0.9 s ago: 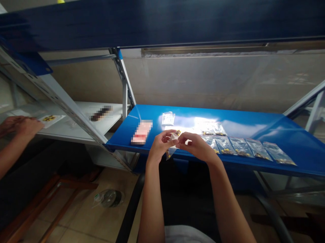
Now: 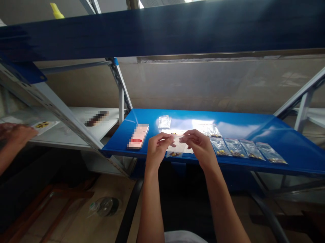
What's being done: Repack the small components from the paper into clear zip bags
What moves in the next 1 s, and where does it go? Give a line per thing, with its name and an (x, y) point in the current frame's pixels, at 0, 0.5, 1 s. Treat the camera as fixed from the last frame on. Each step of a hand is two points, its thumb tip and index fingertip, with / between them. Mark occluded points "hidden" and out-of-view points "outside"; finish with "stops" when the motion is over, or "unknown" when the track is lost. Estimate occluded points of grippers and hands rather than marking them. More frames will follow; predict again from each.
clear zip bag with small components: (176, 146) (181, 147) (217, 152)
left hand: (174, 135)/(174, 139) (180, 139)/(180, 142) (217, 143)/(217, 147)
right hand: (183, 138)/(184, 136) (182, 140)/(181, 144) (218, 141)/(217, 145)

